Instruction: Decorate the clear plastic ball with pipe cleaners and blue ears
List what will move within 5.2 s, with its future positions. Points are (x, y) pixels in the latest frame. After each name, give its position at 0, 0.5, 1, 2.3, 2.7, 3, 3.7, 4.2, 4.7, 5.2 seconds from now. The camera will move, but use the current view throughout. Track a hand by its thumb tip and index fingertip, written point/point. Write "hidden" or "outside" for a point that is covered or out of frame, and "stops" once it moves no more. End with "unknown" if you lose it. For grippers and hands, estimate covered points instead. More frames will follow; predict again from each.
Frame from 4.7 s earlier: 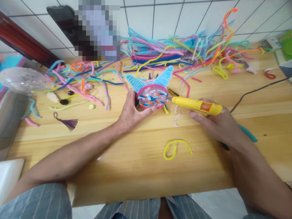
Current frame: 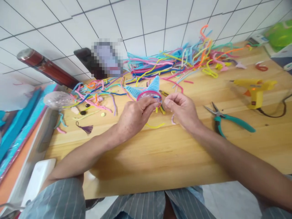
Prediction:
looped yellow pipe cleaner: (158, 119) (162, 113) (160, 112) (161, 111) (162, 112) (161, 112) (162, 112) (162, 112) (162, 112) (159, 113)
left hand: (157, 103)/(159, 104) (158, 97)/(160, 100) (155, 96)/(154, 99) (156, 97)/(153, 101) (155, 97)/(155, 102) (155, 100)/(156, 103) (153, 100)/(155, 103) (153, 100)/(154, 103) (152, 100)/(155, 102) (152, 99)/(154, 99)
right hand: (162, 100)/(166, 102) (159, 102)/(165, 101) (159, 99)/(163, 99) (155, 100)/(160, 98) (155, 100)/(160, 98) (155, 100)/(160, 99) (157, 102)/(160, 98) (156, 100)/(160, 99) stops

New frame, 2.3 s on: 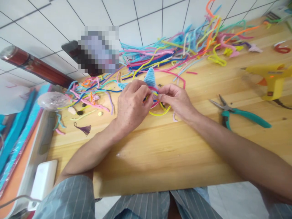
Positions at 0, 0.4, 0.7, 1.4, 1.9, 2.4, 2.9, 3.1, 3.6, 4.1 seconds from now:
left hand: (153, 92)/(151, 98) (153, 93)/(153, 99) (153, 96)/(154, 99) (151, 96)/(154, 99) (151, 97)/(152, 100) (150, 97)/(153, 98) (149, 96)/(152, 95) (148, 96)/(149, 98) (145, 98)/(149, 100) (145, 96)/(149, 98)

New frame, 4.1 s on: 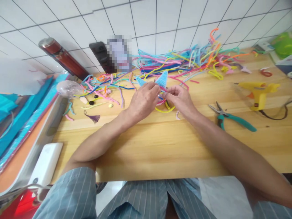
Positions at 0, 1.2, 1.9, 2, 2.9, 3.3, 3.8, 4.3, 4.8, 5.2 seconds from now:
right hand: (160, 93)/(166, 93) (176, 84)/(177, 90) (161, 95)/(168, 95) (161, 95)/(167, 95) (163, 96)/(167, 94) (164, 94)/(167, 94) stops

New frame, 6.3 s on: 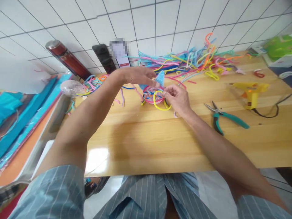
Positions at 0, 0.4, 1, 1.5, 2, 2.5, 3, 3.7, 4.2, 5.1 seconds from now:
looped yellow pipe cleaner: (161, 102) (161, 102) (163, 102) (162, 94) (165, 94) stops
right hand: (162, 92)/(163, 92) (162, 92)/(163, 92) (164, 93)/(166, 92) (161, 99)/(158, 98) (165, 96)/(159, 96) (163, 95)/(159, 96) (162, 95)/(159, 96) (161, 96)/(163, 95) (165, 97)/(166, 97) (165, 97)/(161, 98)

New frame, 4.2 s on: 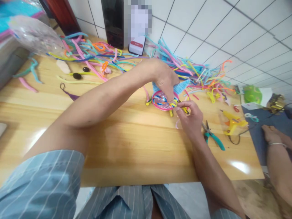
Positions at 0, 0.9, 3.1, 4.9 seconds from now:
right hand: (176, 106)/(177, 106) (176, 106)/(171, 105) (175, 101)/(173, 103) (171, 109)/(171, 104)

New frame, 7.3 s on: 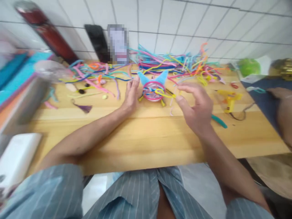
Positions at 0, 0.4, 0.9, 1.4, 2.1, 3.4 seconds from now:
yellow hot glue gun: (230, 99) (230, 99) (230, 99) (230, 99) hidden (225, 93)
right hand: (175, 96)/(172, 89) (130, 120)/(131, 117) (119, 112)/(126, 114) (143, 127)/(144, 128) (102, 127)/(105, 131) (216, 98)/(219, 100)

